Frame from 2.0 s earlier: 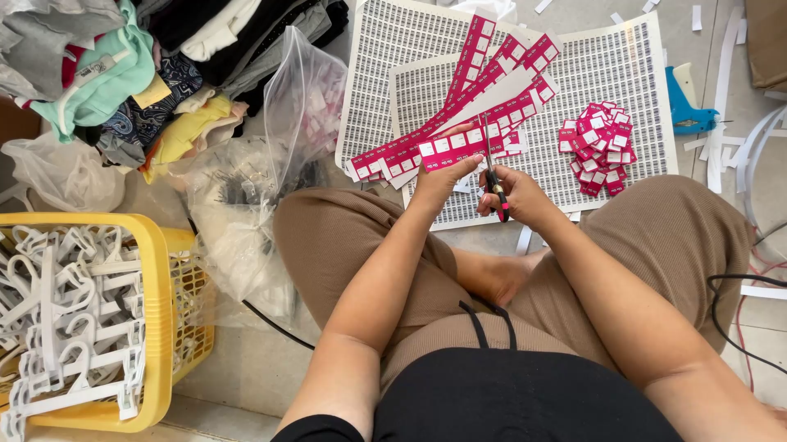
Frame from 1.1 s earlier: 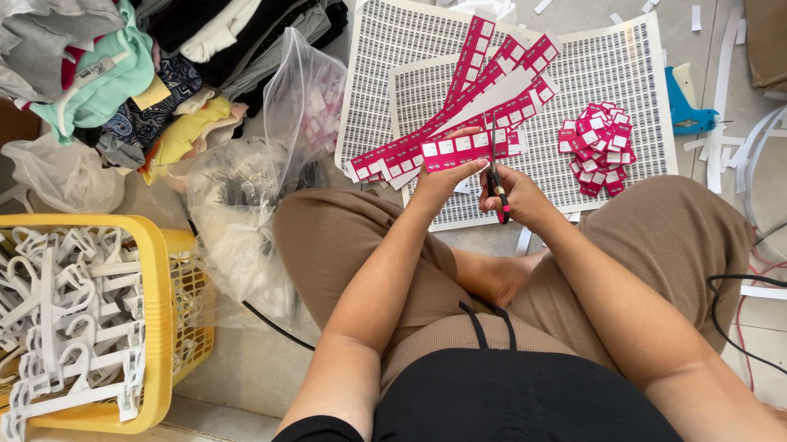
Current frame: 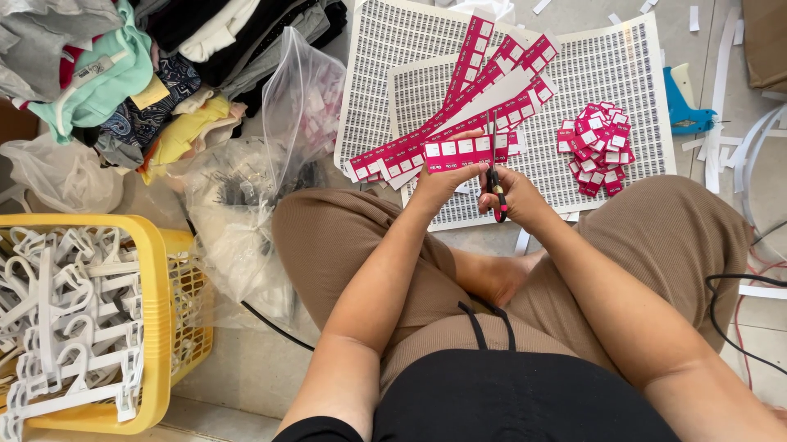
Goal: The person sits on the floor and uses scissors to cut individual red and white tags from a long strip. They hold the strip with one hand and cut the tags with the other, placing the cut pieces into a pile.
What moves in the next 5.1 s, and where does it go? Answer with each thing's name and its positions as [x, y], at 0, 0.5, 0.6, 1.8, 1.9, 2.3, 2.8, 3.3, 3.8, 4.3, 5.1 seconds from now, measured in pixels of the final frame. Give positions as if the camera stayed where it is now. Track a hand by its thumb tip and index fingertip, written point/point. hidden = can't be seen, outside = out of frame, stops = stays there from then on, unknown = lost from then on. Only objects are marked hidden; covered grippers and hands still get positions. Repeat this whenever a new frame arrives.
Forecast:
scissors with black and pink handles: [493, 172] [497, 173] [497, 173] [493, 170] [489, 170] [493, 165] [522, 143] [602, 158] [513, 150] [526, 140] [511, 147]
short red and white tag strip: [466, 151] [471, 155] [471, 155] [463, 159] [459, 160] [431, 152] [439, 158] [441, 158] [461, 162] [464, 154] [465, 150]
single red and white tag: hidden hidden hidden hidden hidden [474, 143] [481, 158] [571, 141] hidden hidden hidden
left hand: [493, 167]/[476, 140] [493, 175]/[482, 137] [495, 174]/[482, 138] [488, 155]/[495, 164] [473, 145]/[491, 158] [441, 143]/[463, 128] [445, 153]/[482, 137] [453, 162]/[462, 154] [478, 160]/[484, 168] [477, 159]/[467, 134] [479, 164]/[459, 133]
right hand: [476, 203]/[483, 186] [477, 204]/[484, 181] [477, 203]/[485, 182] [476, 196]/[482, 188] [474, 198]/[480, 191] [477, 191]/[482, 185] [489, 171]/[507, 151] [564, 146]/[593, 149] [478, 171]/[497, 156] [492, 168]/[510, 151] [484, 167]/[498, 151]

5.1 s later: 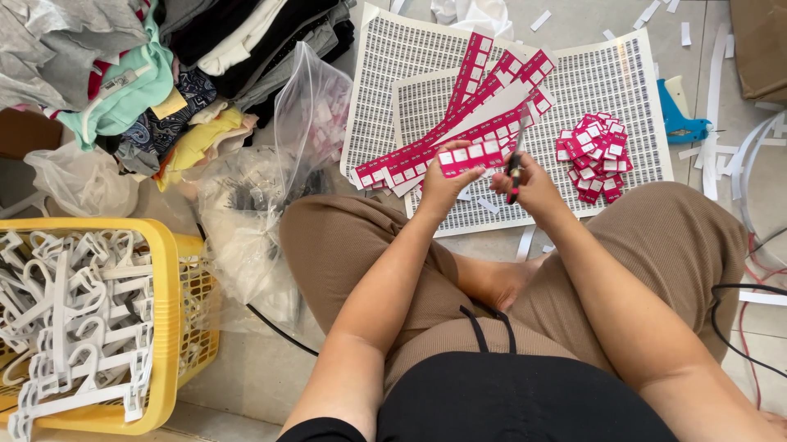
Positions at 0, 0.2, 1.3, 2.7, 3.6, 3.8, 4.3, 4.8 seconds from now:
scissors with black and pink handles: [516, 156] [497, 176] stops
short red and white tag strip: [471, 158] [458, 148] [472, 153] stops
left hand: [485, 172]/[465, 142] [475, 161]/[450, 135] [486, 167]/[466, 134] [489, 167]/[466, 138] stops
right hand: [490, 174]/[504, 159] [477, 197]/[486, 179] [481, 197]/[478, 181] [485, 197]/[478, 182] [484, 196]/[479, 184] [481, 198]/[479, 184] [481, 196]/[480, 186] [482, 197]/[484, 190]

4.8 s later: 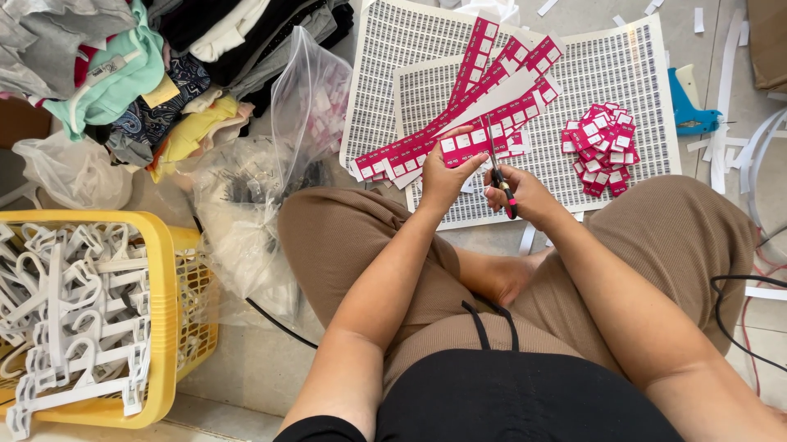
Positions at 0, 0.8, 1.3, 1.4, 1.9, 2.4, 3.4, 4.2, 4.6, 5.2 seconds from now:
scissors with black and pink handles: [496, 169] [499, 168] [500, 167] [502, 167] [502, 167] [505, 169] [506, 166] [493, 169] [531, 149] [595, 150]
short red and white tag strip: [472, 145] [478, 147] [480, 147] [483, 150] [483, 150] [486, 153] [485, 154] [466, 159] [452, 154] [447, 157]
single red and white tag: hidden hidden hidden hidden hidden hidden hidden [500, 153] [481, 149] [570, 131]
left hand: [494, 156]/[471, 132] [498, 162]/[475, 132] [498, 162]/[475, 131] [500, 166]/[480, 133] [498, 168]/[479, 133] [499, 171]/[485, 133] [499, 173]/[487, 138] [467, 146]/[489, 126] [441, 148]/[471, 130] [446, 154]/[464, 138]
right hand: [483, 191]/[484, 183] [486, 192]/[487, 180] [483, 194]/[488, 181] [485, 191]/[490, 177] [484, 197]/[491, 179] [487, 191]/[495, 177] [485, 193]/[494, 177] [482, 190]/[485, 189] [499, 165]/[515, 151] [564, 135]/[588, 139]

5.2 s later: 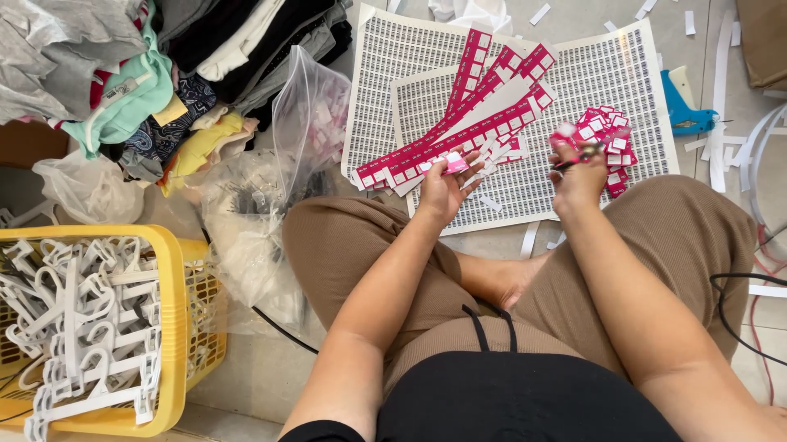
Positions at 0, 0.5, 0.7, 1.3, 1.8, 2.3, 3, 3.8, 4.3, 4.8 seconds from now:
scissors with black and pink handles: [590, 152] [515, 157] [525, 149] [506, 166] [488, 184] [492, 186] [492, 181] [494, 175] [496, 170] [492, 175]
short red and white tag strip: [445, 165] [475, 172] [482, 167] [466, 149] [462, 149] [466, 150] [462, 144] [462, 142] [464, 139] [469, 143]
left hand: [444, 161]/[461, 145] [481, 169]/[488, 168] [485, 174]/[475, 144] [468, 167]/[455, 136] [467, 165]/[452, 132] [471, 170]/[456, 138] [466, 164]/[452, 131] [467, 158]/[450, 139] [474, 158]/[454, 141] [469, 166]/[454, 138]
right hand: [559, 139]/[583, 142] [484, 179]/[499, 165] [494, 173]/[509, 158] [483, 184]/[495, 164] [471, 203]/[475, 185] [473, 211]/[478, 185] [474, 204]/[479, 183] [476, 189]/[483, 174] [480, 193]/[485, 163] [477, 200]/[482, 172]

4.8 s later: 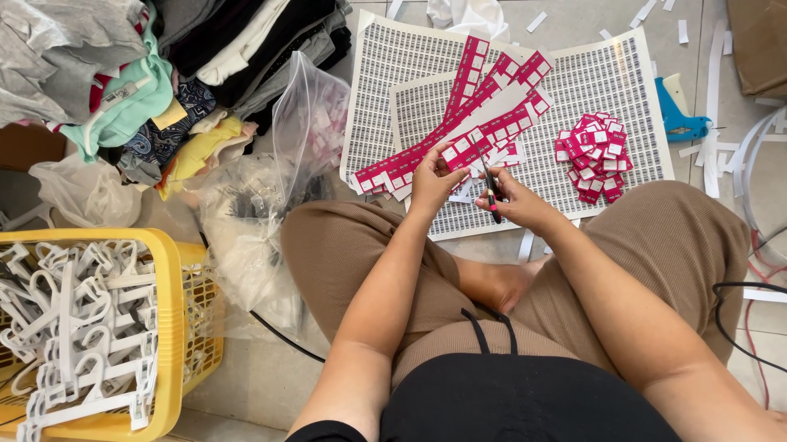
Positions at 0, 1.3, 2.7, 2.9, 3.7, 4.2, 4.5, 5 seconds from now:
scissors with black and pink handles: [489, 180] [531, 148] [486, 185] stops
short red and white tag strip: [466, 149] [488, 174] [469, 156] [472, 156] stops
left hand: [466, 172]/[451, 144] [483, 193]/[478, 158] [458, 162]/[455, 156] [461, 163]/[458, 158] stops
right hand: [474, 204]/[479, 177] [502, 170]/[519, 152] [475, 203]/[473, 184] [477, 200]/[472, 184] [484, 194]/[475, 182] [480, 204]/[476, 185] stops

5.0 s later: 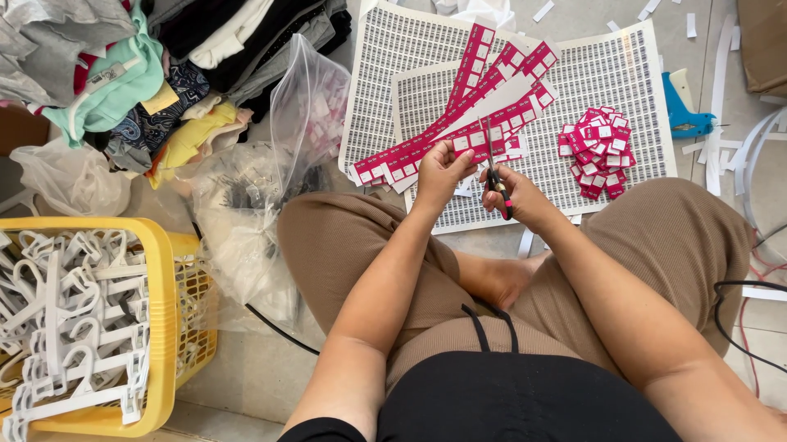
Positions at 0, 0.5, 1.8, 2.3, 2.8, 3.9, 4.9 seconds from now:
scissors with black and pink handles: [492, 171] [492, 170] [494, 173] [493, 172] [496, 173] [478, 181] [518, 149]
short red and white tag strip: [478, 144] [480, 145] [484, 157] [483, 156] [485, 160] [456, 170] [470, 173]
single red and white tag: hidden hidden hidden hidden hidden [483, 156] [487, 171]
left hand: [468, 151]/[464, 147] [471, 152]/[467, 149] [478, 151]/[480, 170] [476, 152]/[477, 172] [480, 154]/[482, 173] [450, 154]/[473, 132] [470, 164]/[473, 168]
right hand: [483, 196]/[481, 179] [481, 198]/[484, 183] [477, 199]/[482, 179] [477, 202]/[482, 182] [479, 200]/[484, 180] [475, 204]/[471, 195] [497, 176]/[507, 155]

